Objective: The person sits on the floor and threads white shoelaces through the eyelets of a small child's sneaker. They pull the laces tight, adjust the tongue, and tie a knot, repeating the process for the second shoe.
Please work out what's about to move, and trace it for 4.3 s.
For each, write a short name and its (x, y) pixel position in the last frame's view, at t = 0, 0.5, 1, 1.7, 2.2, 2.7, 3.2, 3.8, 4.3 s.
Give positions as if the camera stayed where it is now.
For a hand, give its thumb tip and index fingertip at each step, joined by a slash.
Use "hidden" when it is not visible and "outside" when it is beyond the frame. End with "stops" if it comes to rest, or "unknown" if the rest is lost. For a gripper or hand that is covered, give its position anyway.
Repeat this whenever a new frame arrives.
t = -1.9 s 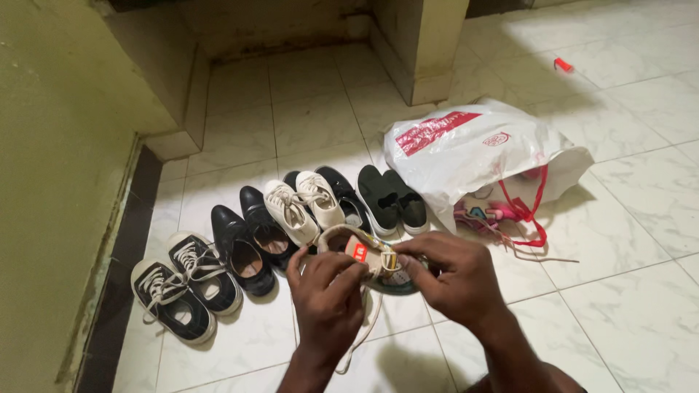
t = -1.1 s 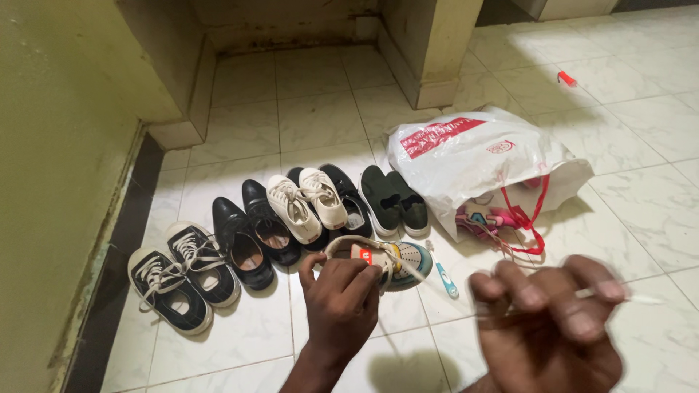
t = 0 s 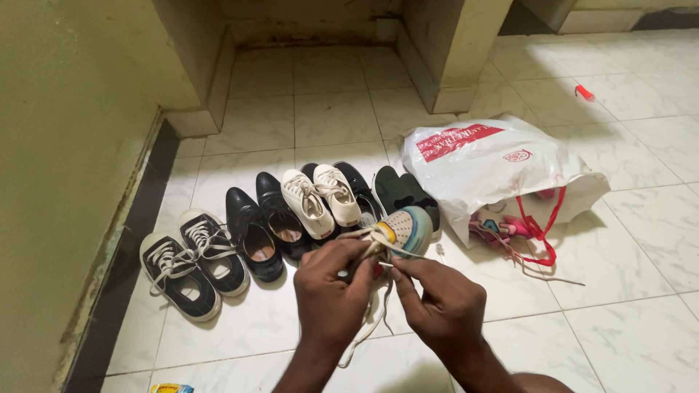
colorful child's sneaker: (382, 240) (397, 246) (395, 249) (388, 266) (397, 273) (405, 271) (397, 270) (394, 272) (384, 266)
white shoelace: (384, 245) (406, 254) (404, 253) (408, 299) (406, 299) (416, 284) (406, 290) (415, 309) (398, 270)
left hand: (371, 260)/(369, 245) (390, 274)/(387, 259) (389, 273)/(392, 263) (410, 291)/(409, 295) (410, 305)/(409, 301) (402, 298)/(402, 289) (387, 283)/(397, 280) (378, 276)/(388, 270) (372, 269)/(377, 267)
right hand: (393, 268)/(397, 257) (404, 277)/(410, 273) (401, 279)/(406, 270) (413, 286)/(399, 281) (409, 291)/(397, 289) (437, 272)/(425, 259) (415, 292)/(419, 278) (444, 293)/(436, 296) (419, 303)/(402, 293)

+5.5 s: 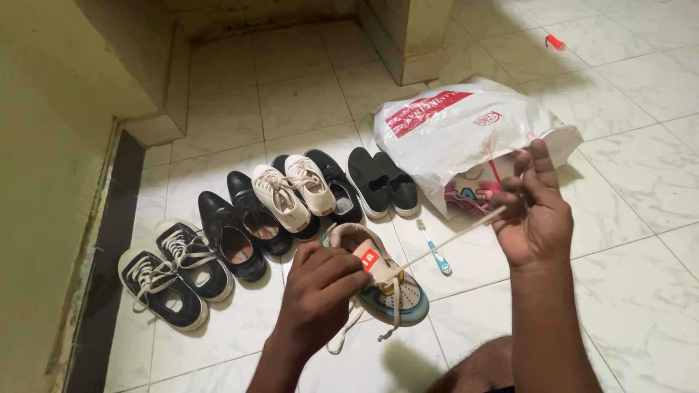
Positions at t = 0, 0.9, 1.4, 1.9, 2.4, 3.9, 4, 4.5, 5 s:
colorful child's sneaker: (380, 275) (343, 259) (346, 258) (365, 260) (364, 260) (360, 243) (362, 241) (348, 248) (370, 267)
white shoelace: (431, 251) (361, 259) (368, 266) (385, 249) (402, 246) (359, 234) (363, 231) (365, 252) (386, 278)
left hand: (357, 277)/(366, 278) (334, 260)/(337, 257) (329, 257)/(330, 249) (348, 260)/(346, 251) (354, 261)/(355, 253) (347, 249)/(344, 236) (347, 254)/(345, 242) (351, 255)/(357, 251) (374, 282)/(380, 280)
right hand: (533, 172)/(535, 145) (378, 291)/(375, 281) (385, 313)/(376, 302) (443, 246)/(424, 216) (471, 228)/(461, 193) (363, 253)/(370, 249) (364, 252)/(370, 248) (370, 246)/(372, 241) (389, 269)/(378, 277)

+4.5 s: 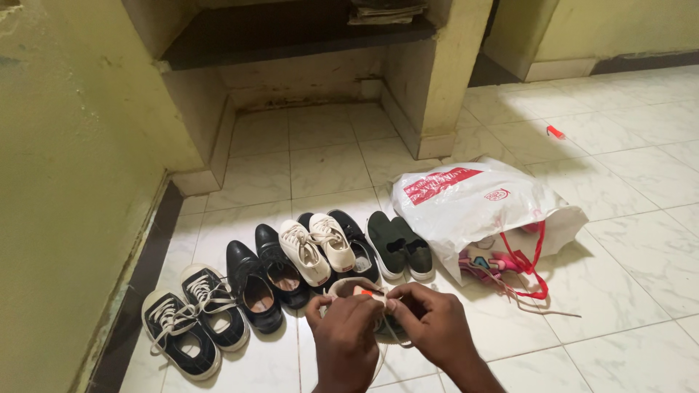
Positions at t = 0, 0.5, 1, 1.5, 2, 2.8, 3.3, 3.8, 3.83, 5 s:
colorful child's sneaker: (374, 305) (394, 323) (385, 311) (377, 308) (362, 299) (381, 315) (382, 312) (380, 299) (379, 299) (385, 316)
white shoelace: (387, 311) (406, 340) (400, 307) (394, 305) (420, 296) (394, 308) (386, 309) (386, 297) (386, 295) (399, 321)
left hand: (375, 311)/(382, 308) (397, 339)/(403, 337) (366, 312)/(371, 305) (362, 310)/(367, 301) (348, 298)/(350, 297) (367, 312)/(366, 302) (369, 311)/(367, 298) (366, 315)/(369, 303) (367, 314)/(369, 303) (383, 325)/(388, 324)
right hand: (391, 306)/(393, 302) (409, 330)/(398, 338) (428, 301)/(417, 288) (407, 316)/(418, 304) (522, 331)/(485, 307) (416, 324)/(413, 310) (397, 324)/(401, 318) (388, 325)/(389, 315) (388, 324)/(390, 313) (408, 327)/(395, 318)

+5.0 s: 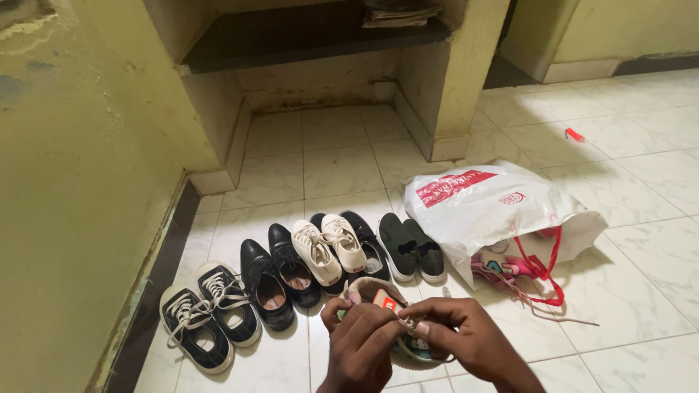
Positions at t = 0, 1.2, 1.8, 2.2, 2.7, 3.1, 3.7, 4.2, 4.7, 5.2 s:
colorful child's sneaker: (395, 319) outside (306, 340) (362, 305) (381, 281) (384, 295) (389, 339) (386, 336) (390, 325) (395, 328)
white shoelace: (408, 324) (416, 279) (290, 314) (342, 291) (392, 289) (385, 295) (416, 319) (440, 323) (399, 326) (397, 318)
left hand: (393, 327)/(398, 326) outside (293, 332)/(296, 338) (329, 322)/(326, 321) (353, 297)/(355, 289) (374, 306)/(362, 281) (376, 333)/(369, 320) (371, 323)/(366, 317) (373, 321)/(368, 312) (379, 325)/(374, 315)
right hand: (417, 330)/(404, 321) (378, 168)/(380, 174) (410, 258)/(358, 272) (385, 336)/(389, 263) (394, 320)/(439, 264) (396, 327)/(402, 275) (441, 305)/(449, 303) (545, 261)/(531, 270) (424, 299)/(409, 322) (413, 308)/(409, 285)

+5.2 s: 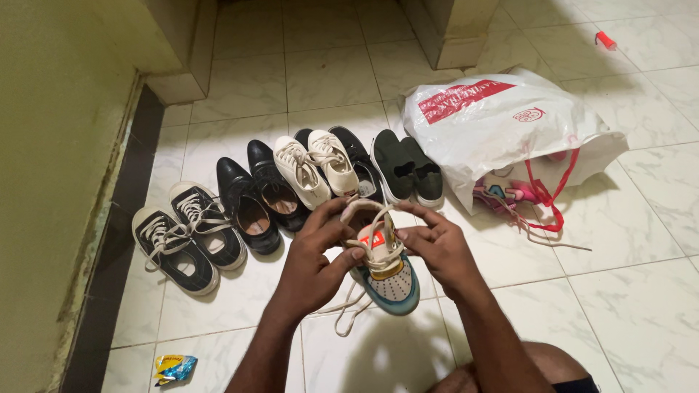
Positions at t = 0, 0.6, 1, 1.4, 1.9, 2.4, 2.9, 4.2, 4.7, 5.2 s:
colorful child's sneaker: (380, 257) (385, 273) (386, 277) (388, 286) (372, 232) (372, 240) (373, 248) (387, 261) (381, 256) (377, 256)
white shoelace: (382, 242) (422, 243) (447, 256) (427, 274) (377, 229) (372, 232) (368, 234) (389, 245) (383, 244) (378, 243)
left hand: (361, 254)/(357, 242) (369, 268)/(365, 252) (369, 269)/(363, 250) (374, 278)/(373, 256) (353, 234)/(346, 228) (356, 245)/(358, 230) (355, 240)/(353, 237) (374, 260)/(372, 245) (373, 254)/(370, 247) (370, 250)/(368, 243)
right hand: (401, 233)/(398, 207) (471, 202)/(470, 187) (563, 194)/(573, 170) (479, 191)/(486, 173) (376, 265)/(393, 202) (383, 258)/(396, 202) (375, 268)/(381, 206) (399, 233)/(397, 233) (396, 246)/(394, 236) (382, 261)/(390, 251)

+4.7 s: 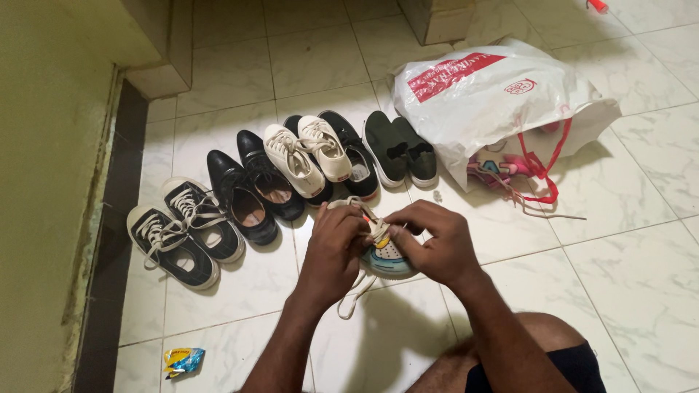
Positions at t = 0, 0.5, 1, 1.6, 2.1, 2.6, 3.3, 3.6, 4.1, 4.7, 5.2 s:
colorful child's sneaker: (378, 241) (374, 241) (364, 226) (358, 231) (351, 257) (339, 318) (337, 228) (333, 229) (315, 230) (223, 198) (248, 209)
white shoelace: (379, 229) (374, 228) (370, 221) (366, 221) (366, 239) (356, 285) (353, 238) (350, 243) (334, 267) (338, 223) (381, 229)
left hand: (369, 239)/(365, 233) (366, 236)/(364, 229) (363, 234)/(362, 231) (350, 233)/(354, 227) (344, 255)/(347, 261) (346, 290)/(338, 299) (309, 206)/(302, 163) (306, 210)/(303, 166) (293, 221)/(273, 163) (159, 195)/(175, 151) (180, 207)/(211, 155)
right hand: (391, 230)/(389, 220) (378, 245)/(386, 235) (376, 249)/(374, 228) (380, 259)/(367, 229) (379, 265)/(371, 257) (372, 303)/(372, 300) (375, 254)/(360, 244) (345, 258)/(348, 260) (340, 272)/(355, 265) (463, 245)/(460, 253) (604, 165)/(626, 100)

